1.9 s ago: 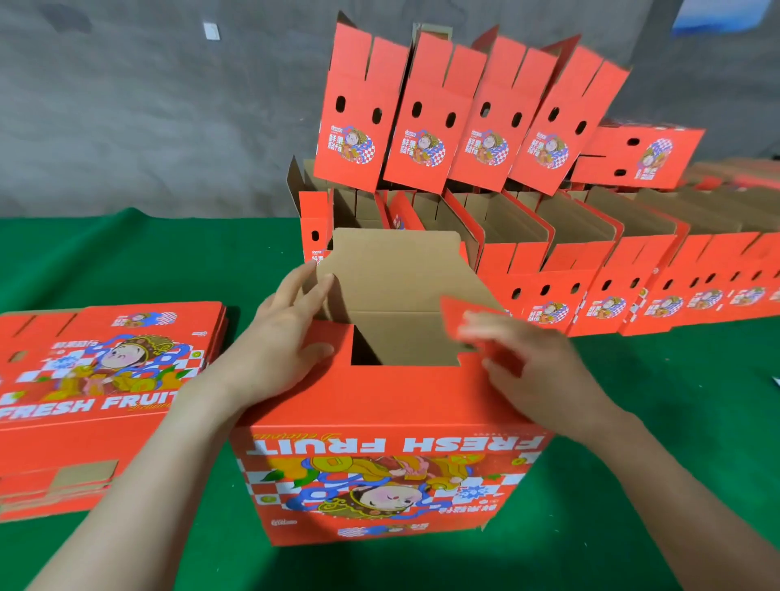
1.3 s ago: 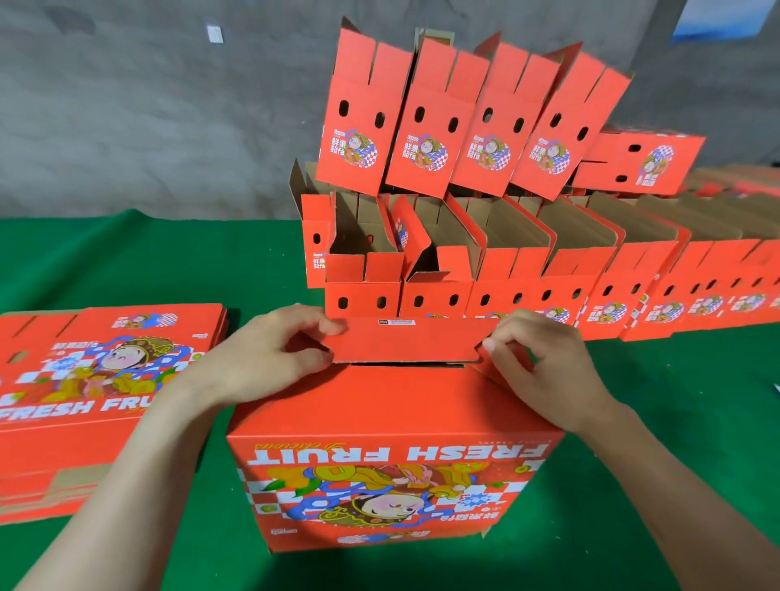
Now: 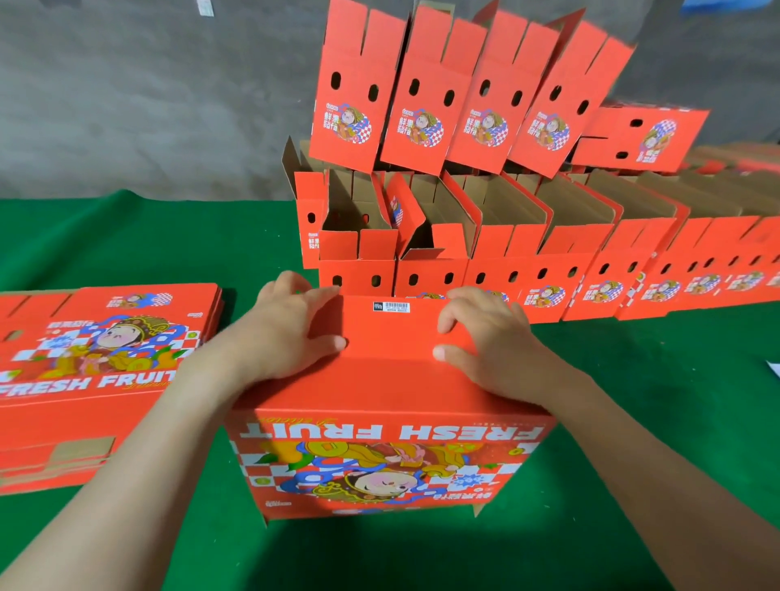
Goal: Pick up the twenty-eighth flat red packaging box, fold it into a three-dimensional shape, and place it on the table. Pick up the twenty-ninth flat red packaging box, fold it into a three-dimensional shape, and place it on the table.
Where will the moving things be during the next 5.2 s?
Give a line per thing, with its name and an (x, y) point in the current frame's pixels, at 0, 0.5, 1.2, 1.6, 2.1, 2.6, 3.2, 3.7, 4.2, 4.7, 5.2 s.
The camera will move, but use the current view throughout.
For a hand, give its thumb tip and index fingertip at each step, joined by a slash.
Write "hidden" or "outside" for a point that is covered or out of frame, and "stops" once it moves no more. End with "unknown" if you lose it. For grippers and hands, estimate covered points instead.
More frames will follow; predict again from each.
red fruit packaging box: (388, 412) (374, 370) (402, 126) (425, 91) (488, 71) (577, 61) outside (775, 131) outside outside outside
left hand: (345, 337)/(340, 275) (268, 297)/(267, 318) (232, 236)/(257, 240) (266, 227)/(282, 222) (325, 155)/(360, 176) (445, 161)/(443, 161) (649, 184)/(653, 179) (666, 197)/(670, 193) (610, 194)/(620, 191) (598, 197)/(605, 186) (288, 353)/(302, 329)
right hand: (432, 349)/(439, 331) (478, 276)/(460, 281) (409, 307)/(435, 205) (430, 207)/(494, 101) (443, 202)/(498, 78) (509, 186)/(546, 110) (709, 170)/(752, 118) (743, 162)/(749, 120) (709, 179)/(759, 140) (635, 162)/(626, 156) (449, 257)/(435, 255)

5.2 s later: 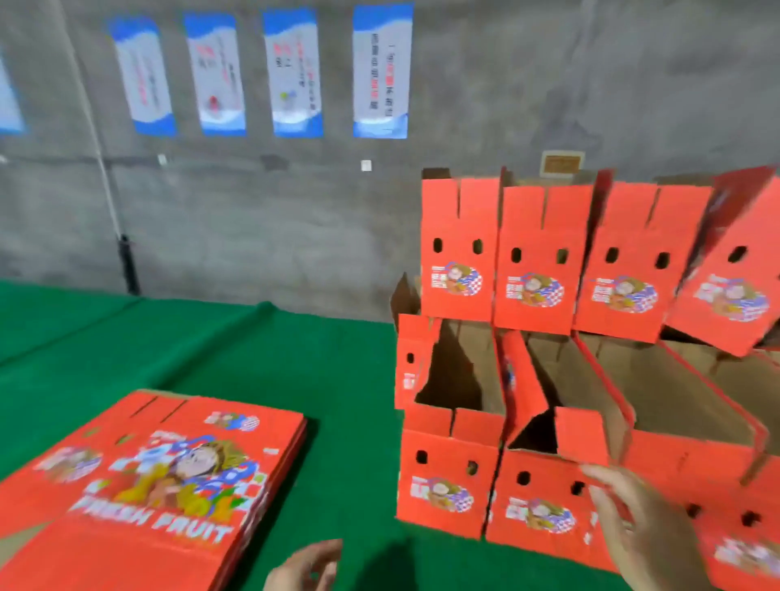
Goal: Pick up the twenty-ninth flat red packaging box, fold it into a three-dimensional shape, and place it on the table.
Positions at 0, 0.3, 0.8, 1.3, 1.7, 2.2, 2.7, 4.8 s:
red fruit packaging box: (146, 487) (146, 487) (148, 508) (188, 485) (229, 412) (435, 474) (503, 393) outside
left hand: (340, 570)/(359, 555) (177, 531)/(180, 496) (172, 527)/(173, 493) (174, 500)/(176, 465) (114, 458)/(149, 411) (182, 466)/(220, 414) (465, 543)/(471, 453) (254, 568)/(273, 577)
right hand: (587, 487)/(566, 483) (275, 489)/(267, 471) (250, 524)/(250, 510) (260, 469)/(255, 475) (319, 392)/(306, 383) (670, 534)/(656, 504) outside outside

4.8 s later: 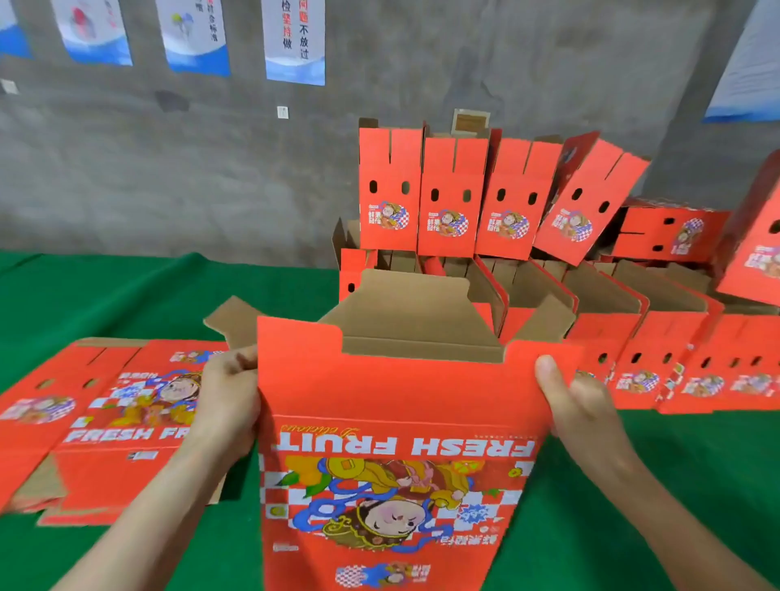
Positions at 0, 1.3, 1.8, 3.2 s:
left hand: (280, 379)/(303, 365) (295, 413)/(289, 343) (304, 412)/(347, 316) (351, 355)/(360, 337)
right hand: (534, 357)/(560, 414) (497, 391)/(455, 338) (421, 388)/(432, 331) (487, 381)/(473, 375)

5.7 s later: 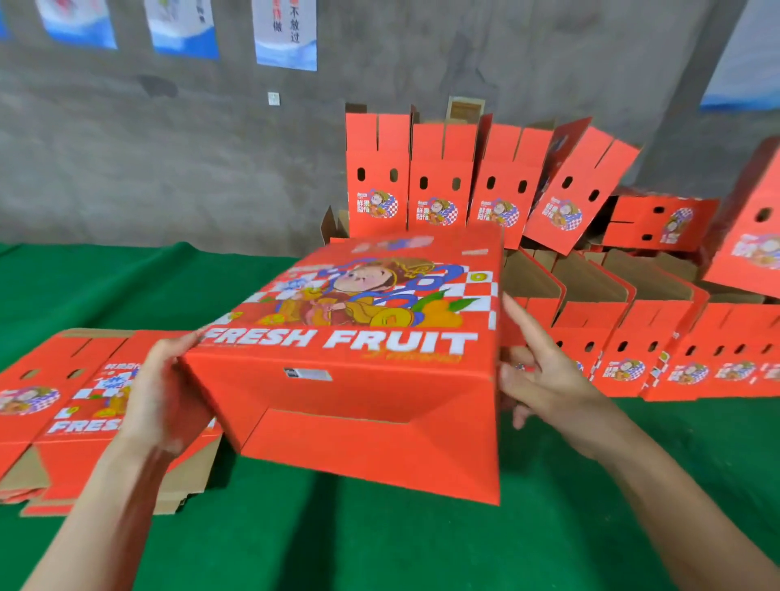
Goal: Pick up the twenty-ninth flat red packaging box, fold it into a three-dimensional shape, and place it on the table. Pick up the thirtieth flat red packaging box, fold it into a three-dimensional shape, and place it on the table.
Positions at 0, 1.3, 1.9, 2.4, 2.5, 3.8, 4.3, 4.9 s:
red fruit packaging box: (360, 353) (667, 201) (714, 224) (727, 211) (727, 209) hidden hidden hidden
red fruit packaging box: (91, 408) hidden hidden hidden hidden (75, 407) (109, 440) (90, 406)
left hand: (202, 334)/(250, 325) (584, 271)/(586, 271) (569, 280)/(569, 269) (564, 279)/(566, 274) (563, 279)/(565, 276) (121, 430)/(117, 404) (131, 448)/(117, 426) (96, 433)/(131, 407)
right hand: (487, 377)/(494, 294) (633, 246)/(676, 229) (667, 245)/(693, 228) (693, 268)/(737, 226) (684, 260)/(734, 227) (253, 423)/(251, 409) (262, 434)/(253, 444) (280, 382)/(292, 373)

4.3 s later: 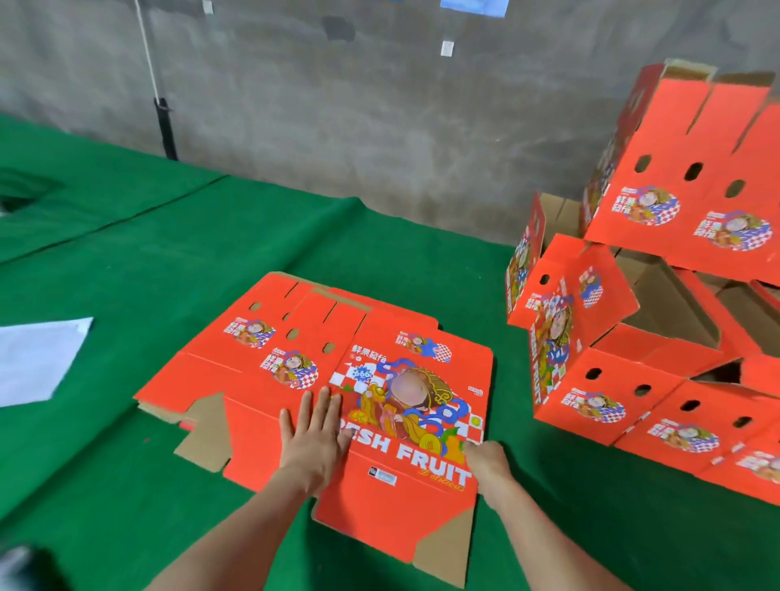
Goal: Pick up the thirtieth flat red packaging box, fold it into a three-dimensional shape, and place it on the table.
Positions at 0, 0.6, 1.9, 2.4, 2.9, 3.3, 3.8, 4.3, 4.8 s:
red fruit packaging box: (347, 420) (386, 400) (709, 535) (762, 568) outside outside outside outside outside
left hand: (348, 424)/(331, 391) (392, 448)/(391, 406) (773, 359)/(741, 402) unknown
right hand: (466, 449)/(457, 457) (513, 407)/(516, 394) outside unknown

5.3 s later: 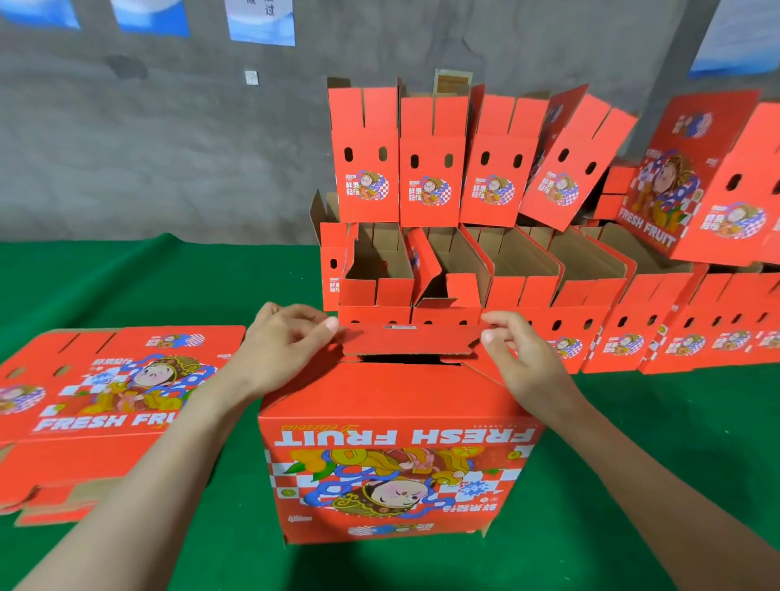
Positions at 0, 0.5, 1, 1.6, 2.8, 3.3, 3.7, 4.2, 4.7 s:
red fruit packaging box: (397, 433) (400, 434) (400, 436) (401, 437) (366, 391) (404, 297) (501, 198) (629, 169) (683, 180)
left hand: (338, 326)/(348, 344) (359, 372)/(346, 311) (361, 382)/(345, 322) (363, 369)/(346, 314) (238, 313)/(260, 343) (233, 301)/(263, 300) (436, 294)/(437, 284) (559, 246)/(550, 240) (639, 228)/(651, 210)
right hand: (483, 333)/(474, 319) (449, 374)/(467, 318) (446, 379)/(469, 319) (453, 368)/(466, 328) (511, 350)/(484, 324) (511, 377)/(536, 251) (529, 299)/(561, 243) (606, 228)/(650, 202) (649, 216)/(677, 199)

